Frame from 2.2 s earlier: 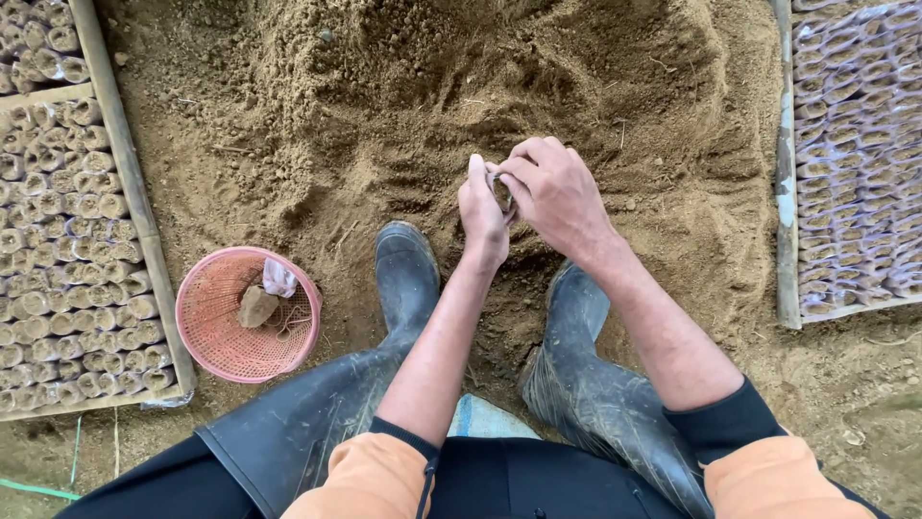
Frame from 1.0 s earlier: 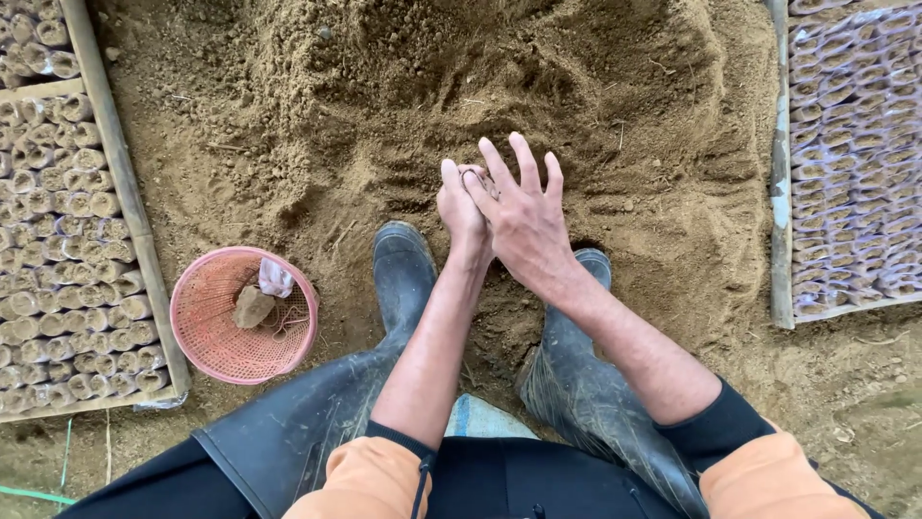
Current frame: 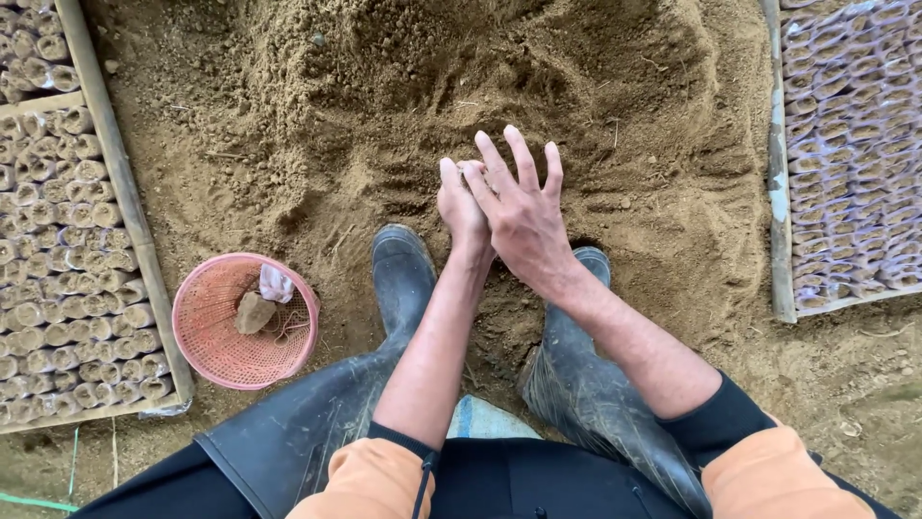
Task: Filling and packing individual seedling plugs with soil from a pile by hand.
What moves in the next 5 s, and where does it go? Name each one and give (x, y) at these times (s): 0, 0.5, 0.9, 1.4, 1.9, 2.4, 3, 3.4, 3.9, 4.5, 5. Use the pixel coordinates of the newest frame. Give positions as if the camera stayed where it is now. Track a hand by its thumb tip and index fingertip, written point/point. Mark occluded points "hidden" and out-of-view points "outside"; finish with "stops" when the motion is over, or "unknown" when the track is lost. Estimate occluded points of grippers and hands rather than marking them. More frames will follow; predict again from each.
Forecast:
soil-filled plastic seedling plug: (470, 174) (476, 177) (419, 171) (428, 178) (461, 187) (475, 186) (463, 184) (466, 183) (466, 176) stops
left hand: (441, 161)/(482, 169) (442, 162)/(482, 170) (380, 153)/(421, 155) (393, 158)/(431, 163) (427, 162)/(465, 169) (438, 160)/(478, 175) (434, 168)/(472, 174) (437, 165)/(476, 177) (441, 159)/(477, 173) (429, 158)/(477, 170) (428, 152)/(474, 163)
right hand: (507, 187)/(468, 168) (501, 184)/(469, 174) (500, 211)/(502, 179) (546, 153)/(543, 139) (499, 165)/(499, 132) (502, 162)/(493, 130) (491, 192)/(458, 166) (497, 185)/(461, 171) (489, 184)/(463, 173) (483, 182)/(462, 168) (489, 180)/(457, 163)

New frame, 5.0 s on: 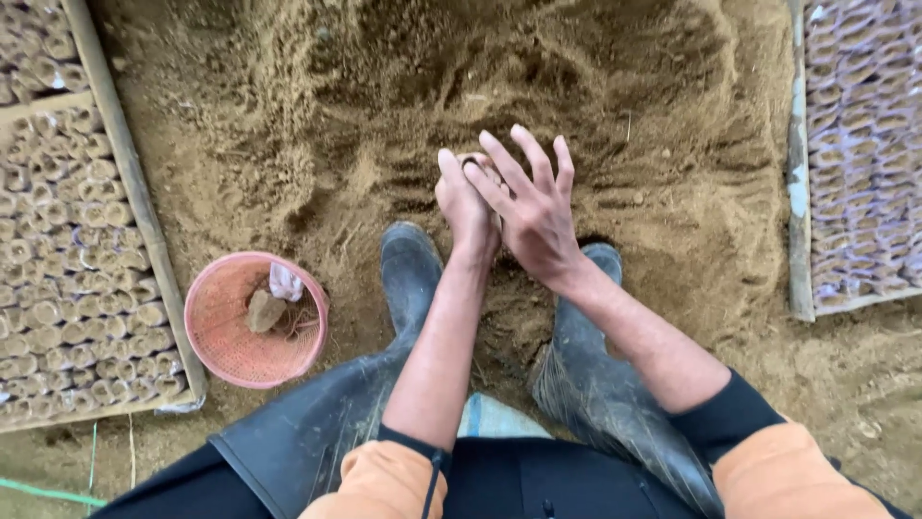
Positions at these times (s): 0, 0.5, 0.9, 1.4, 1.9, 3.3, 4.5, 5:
soil-filled plastic seedling plug: (474, 169) (437, 173) (443, 181) (472, 182) (475, 175) (472, 176) (479, 167) (479, 181)
left hand: (438, 152)/(484, 163) (397, 155)/(438, 160) (404, 166)/(443, 167) (439, 170)/(478, 178) (446, 168)/(483, 179) (448, 162)/(487, 171) (442, 163)/(491, 167) (411, 176)/(475, 156)
right hand: (499, 181)/(467, 163) (509, 209)/(500, 208) (544, 156)/(532, 150) (483, 205)/(479, 153) (466, 223)/(469, 166) (456, 224)/(471, 169) (461, 218)/(476, 164) (461, 206)/(478, 137)

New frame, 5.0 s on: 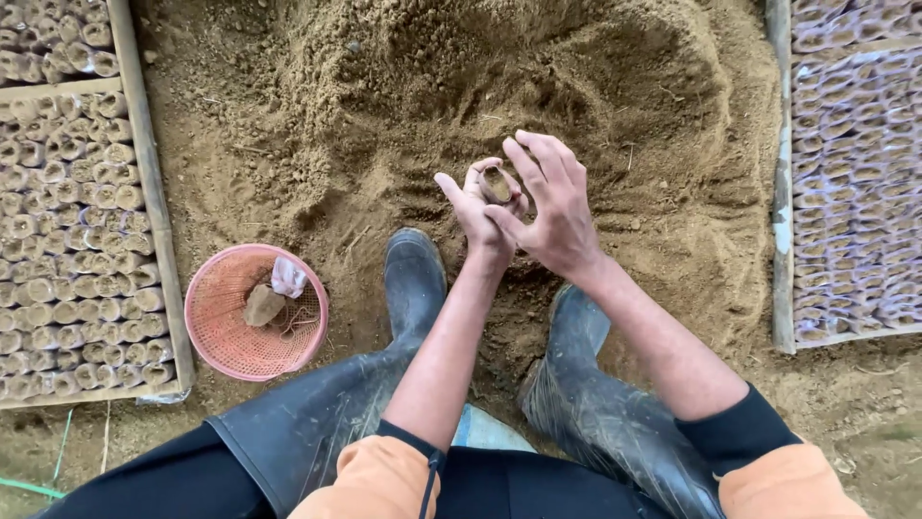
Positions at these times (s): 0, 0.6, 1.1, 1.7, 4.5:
soil-filled plastic seedling plug: (496, 186) (488, 179) (491, 180) (498, 178) (499, 165)
left hand: (430, 176)/(493, 162) (467, 160)/(504, 169) (466, 164)/(502, 172) (472, 164)/(507, 171) (471, 152)/(507, 158)
right hand: (481, 207)/(504, 141) (480, 220)/(487, 172) (472, 213)/(492, 178) (480, 212)/(499, 173) (494, 204)/(499, 162)

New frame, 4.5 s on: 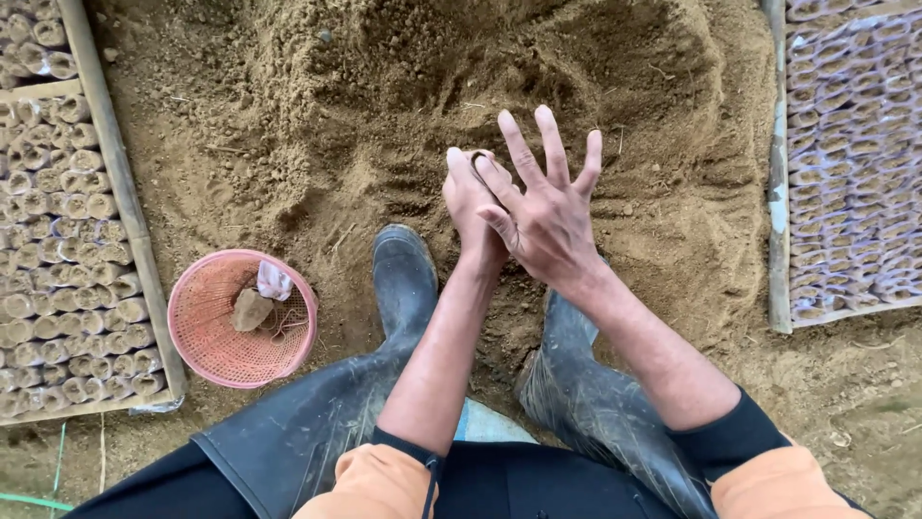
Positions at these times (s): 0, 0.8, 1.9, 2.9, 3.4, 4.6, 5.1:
soil-filled plastic seedling plug: (481, 164) (503, 177) outside outside outside outside hidden
left hand: (451, 152)/(490, 157) (426, 175)/(479, 144) (509, 280)/(498, 230) (503, 265)/(489, 227) (503, 261)/(490, 223) (493, 245)/(487, 218) (509, 222)/(498, 214)
right hand: (477, 209)/(481, 162) (487, 198)/(501, 162) outside outside outside outside (547, 277)/(564, 240)

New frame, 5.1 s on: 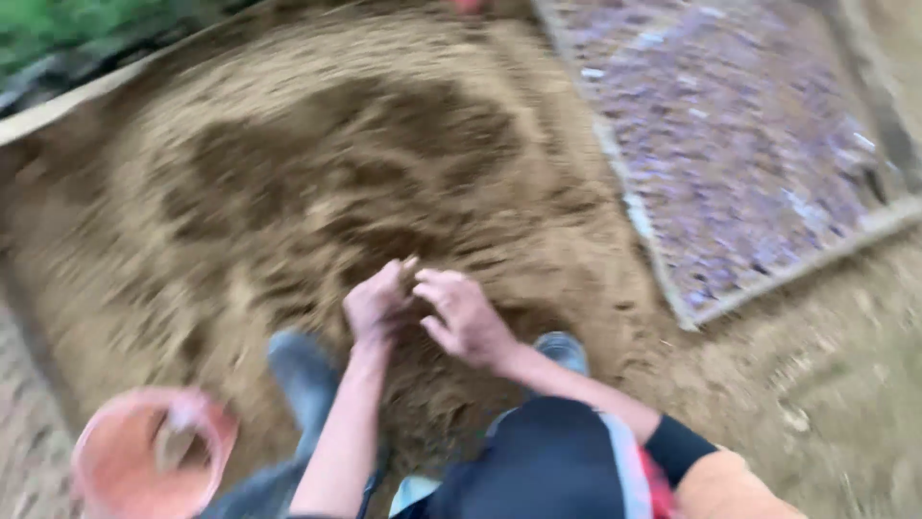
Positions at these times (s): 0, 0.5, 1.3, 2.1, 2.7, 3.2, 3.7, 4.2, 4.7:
left hand: (415, 282)/(402, 279) (359, 288)/(361, 298) (302, 279)/(360, 267) (277, 258)/(305, 248) (150, 431)/(151, 435) (188, 435)/(168, 443) (175, 421)/(179, 421) (179, 415)/(180, 415) (203, 413)/(201, 414)
right hand: (425, 317)/(418, 284) (422, 339)/(397, 287) (389, 302)/(349, 274) (362, 321)/(364, 258) (379, 283)/(358, 266) (377, 278)/(353, 269) (337, 282)/(345, 253) (343, 275)/(344, 251) (349, 274)/(346, 252)

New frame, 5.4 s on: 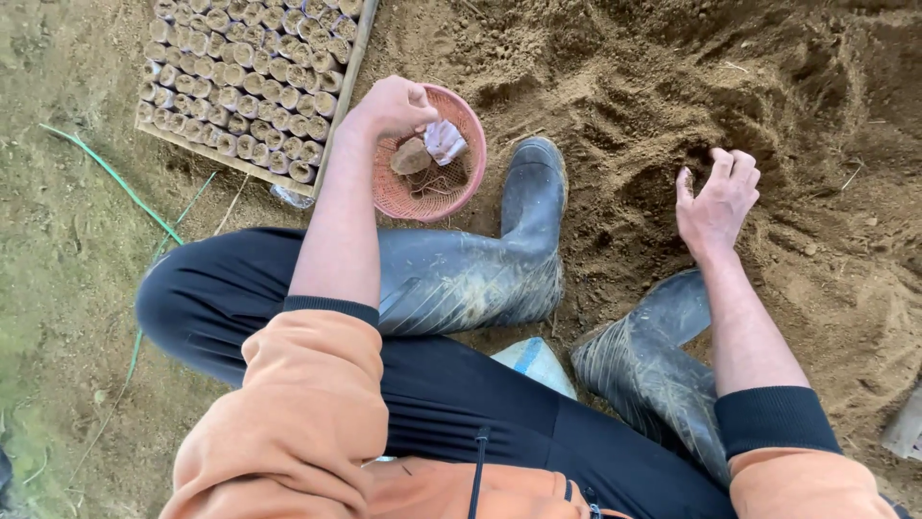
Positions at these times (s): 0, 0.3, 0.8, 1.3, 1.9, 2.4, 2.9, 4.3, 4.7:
small empty translucent plastic sleeve: hidden (449, 120) (544, 99) (441, 139) (433, 144) (674, 46) (764, 130) (755, 144) (767, 137)
left hand: (423, 122)/(414, 128) (440, 129)/(444, 112) (563, 90)/(563, 102) (448, 160)/(437, 147) (433, 153)/(436, 143) (673, 58)/(676, 54) (769, 129)/(762, 128) (761, 144)/(762, 68) (769, 128)/(758, 53)
right hand: (686, 168)/(713, 152) (700, 156)/(718, 146) (712, 129)/(713, 126) (696, 146)/(695, 140) (699, 153)/(701, 145) (718, 112)/(722, 102) (765, 149)/(765, 145) (770, 151)/(763, 146) (786, 142)/(778, 136)

